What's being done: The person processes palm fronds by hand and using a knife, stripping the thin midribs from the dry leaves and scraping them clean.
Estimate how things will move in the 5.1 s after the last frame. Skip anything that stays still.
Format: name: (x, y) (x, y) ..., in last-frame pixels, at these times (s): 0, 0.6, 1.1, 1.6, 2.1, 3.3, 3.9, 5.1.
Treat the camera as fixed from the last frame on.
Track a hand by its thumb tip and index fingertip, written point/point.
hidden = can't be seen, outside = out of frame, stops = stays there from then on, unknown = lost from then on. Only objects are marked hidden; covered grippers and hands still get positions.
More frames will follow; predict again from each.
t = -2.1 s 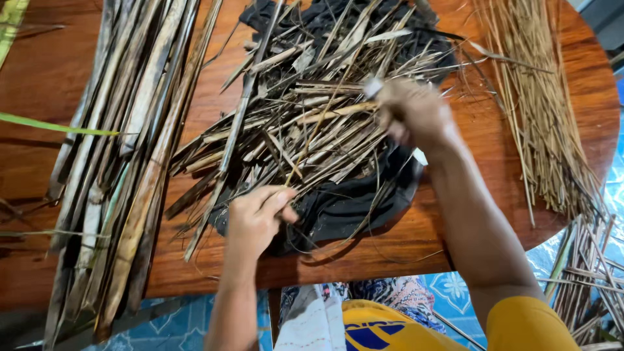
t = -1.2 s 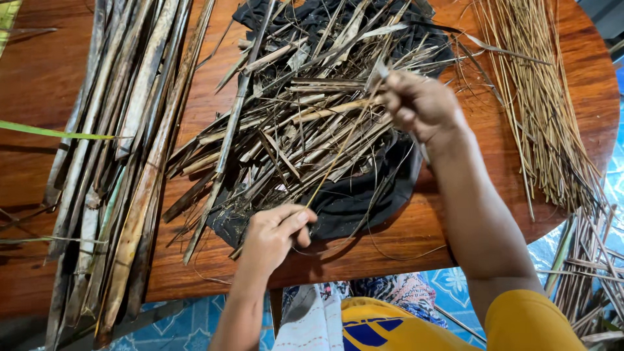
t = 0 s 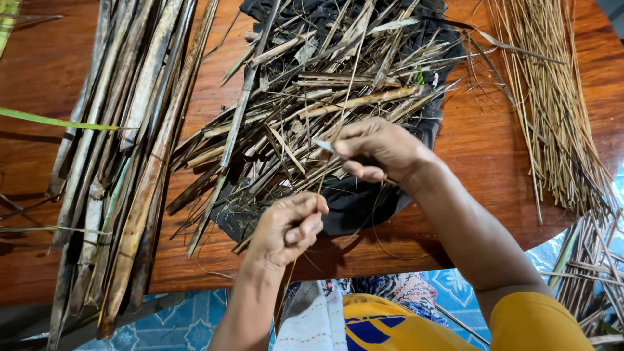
knife with black handle: (366, 162) (379, 111) (335, 182) (354, 137) (348, 146) (323, 176) (355, 127) (350, 135)
thin palm midrib: (341, 117) (328, 157) (303, 99) (327, 115) (324, 106) (304, 118) (323, 112) (300, 115)
left hand: (314, 201)/(325, 204) (282, 241)/(294, 247) (287, 202)/(294, 199) (289, 206)/(300, 204) (280, 197)/(285, 190) (272, 189)/(273, 183) (292, 194)/(290, 187) (278, 180)/(285, 178)
right hand: (334, 147)/(333, 153) (361, 96)/(353, 99) (301, 182)/(286, 180) (332, 118)/(329, 120) (318, 134)/(315, 140) (292, 168)/(278, 166) (335, 103)/(331, 107) (323, 124)/(314, 122)

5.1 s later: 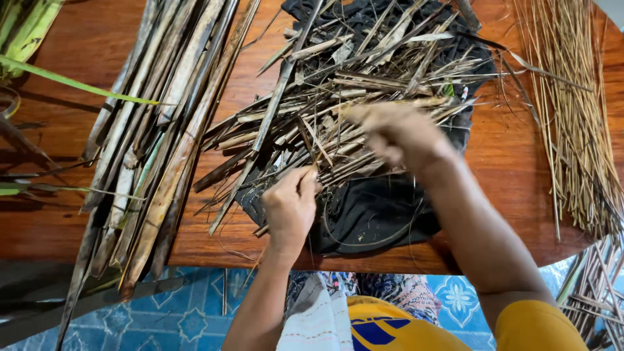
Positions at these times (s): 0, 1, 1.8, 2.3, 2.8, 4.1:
knife with black handle: (388, 137) (369, 161) (369, 152) (414, 121) (415, 122) (417, 139)
thin palm midrib: (341, 112) (347, 99) (345, 99) (350, 136) (250, 151) (350, 148)
left hand: (311, 173)/(317, 172) (312, 174)/(319, 171) (304, 185)/(314, 183) (281, 224)/(285, 217) (231, 209)/(238, 202) (286, 216)/(296, 218)
right hand: (362, 123)/(354, 120) (342, 151)/(328, 148) (341, 138)/(329, 135) (398, 92)/(383, 83) (392, 85)/(377, 79) (399, 88)/(401, 88)

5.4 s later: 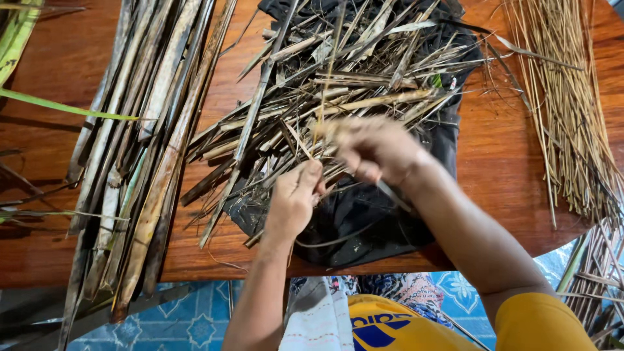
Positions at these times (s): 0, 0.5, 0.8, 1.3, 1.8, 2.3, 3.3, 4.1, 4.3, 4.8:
knife with black handle: (375, 180) (419, 145) (454, 113) (386, 168) (394, 163) (450, 126) (364, 171) (474, 122) (512, 123) (356, 167)
thin palm midrib: (324, 98) (340, 136) (315, 132) (322, 119) (344, 115) (343, 113) (318, 134) (274, 125) (257, 121) (206, 109)
left hand: (315, 164)/(325, 193) (289, 183)/(296, 202) (166, 190)/(184, 205) (265, 153)/(280, 163) (302, 168)/(304, 179) (209, 179)/(217, 193) (287, 185)/(289, 179) (94, 219)/(88, 206) (48, 233)/(53, 221) (239, 140)/(245, 116)
right hand: (338, 135)/(329, 136) (398, 82)/(404, 84) (456, 61)/(448, 55) (355, 110)/(348, 106) (367, 105)/(360, 96) (450, 52)/(440, 44) (328, 135)/(323, 140) (489, 45)/(483, 29) (551, 57)/(555, 32) (330, 136)/(323, 119)

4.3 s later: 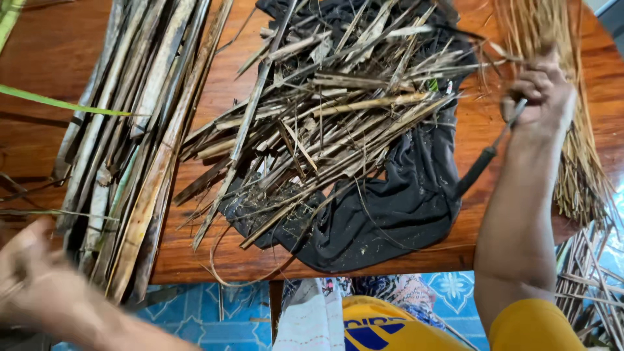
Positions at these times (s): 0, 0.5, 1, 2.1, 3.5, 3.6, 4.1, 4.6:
knife with black handle: (507, 127) (355, 168) (351, 166) (368, 179) (368, 179) (368, 179) (368, 179) (357, 169)
thin palm midrib: (257, 120) (206, 106) (243, 85) (559, 97) hidden hidden hidden hidden
bundle of cleaned midribs: (556, 102) (556, 102) (556, 102) (556, 102) (562, 87) (568, 86) (553, 107) (553, 107)
left hand: (35, 234)/(41, 221) (239, 139)/(246, 114) (309, 153)/(310, 141) (229, 193)/(215, 168) (233, 189)/(215, 174) (232, 189)/(215, 174) (194, 193)/(191, 181) (196, 181)/(186, 181)
right hand: (547, 63)/(551, 38) (330, 136)/(323, 119) (331, 197)/(328, 168) (589, 184)/(583, 169) (542, 165)/(579, 144) (562, 166)/(581, 146) (455, 166)/(466, 137) (340, 164)/(338, 148)

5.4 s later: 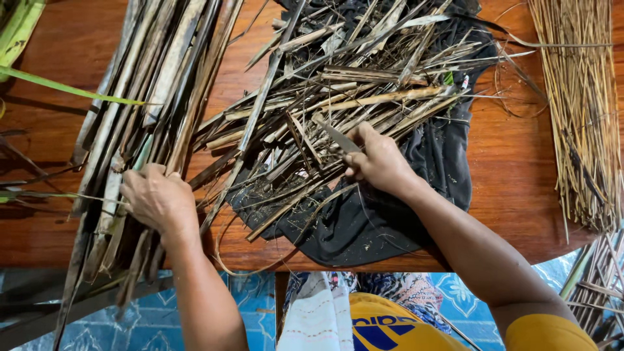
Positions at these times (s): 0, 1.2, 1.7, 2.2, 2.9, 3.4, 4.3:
knife with black handle: (363, 156) (405, 137) (399, 138) (395, 151) (392, 158) (400, 159) (397, 155)
tan dry palm leaflet: (183, 141) (360, 96) (379, 100) (376, 100) (375, 104) (384, 107) (389, 106)
left hand: (173, 177)/(160, 173) (353, 124)/(366, 123) (360, 134)/(364, 131) (360, 137)/(363, 137) (356, 141)/(360, 140) stops
right hand: (345, 158)/(344, 145) (395, 113)/(380, 98) (385, 119)/(378, 103) (375, 130)/(363, 114) (375, 149)/(353, 125) (389, 155)/(366, 127) (382, 150)/(357, 130)

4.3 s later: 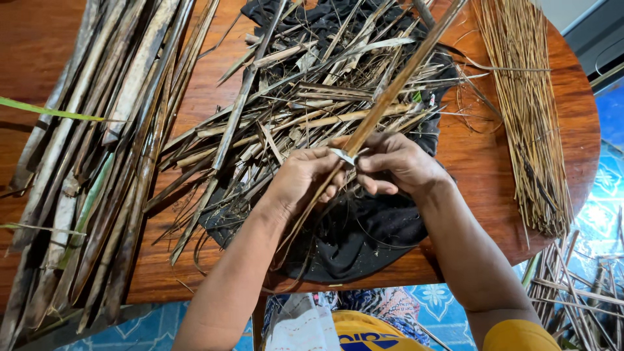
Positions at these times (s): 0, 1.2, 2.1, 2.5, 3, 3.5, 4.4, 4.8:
knife with black handle: (375, 171) (372, 168) (374, 169) (403, 141) (372, 172) (444, 134) (439, 124) (378, 158)
tan dry palm leaflet: (369, 125) (364, 120) (383, 121) (367, 119) (352, 118) (332, 121) (259, 120) (292, 166)
left hand: (337, 157)/(339, 162) (337, 155)/(344, 157) (322, 149)/(325, 155) (304, 152)/(311, 170) (326, 151)/(316, 123) (286, 140)/(298, 142) (199, 112)/(186, 94) (317, 139)/(334, 126)
right hand: (362, 166)/(337, 147) (353, 160)/(342, 146) (343, 159)/(338, 152) (394, 111)/(393, 99) (353, 136)/(354, 123) (441, 100)/(447, 95) (421, 100)/(416, 82) (363, 144)/(352, 114)

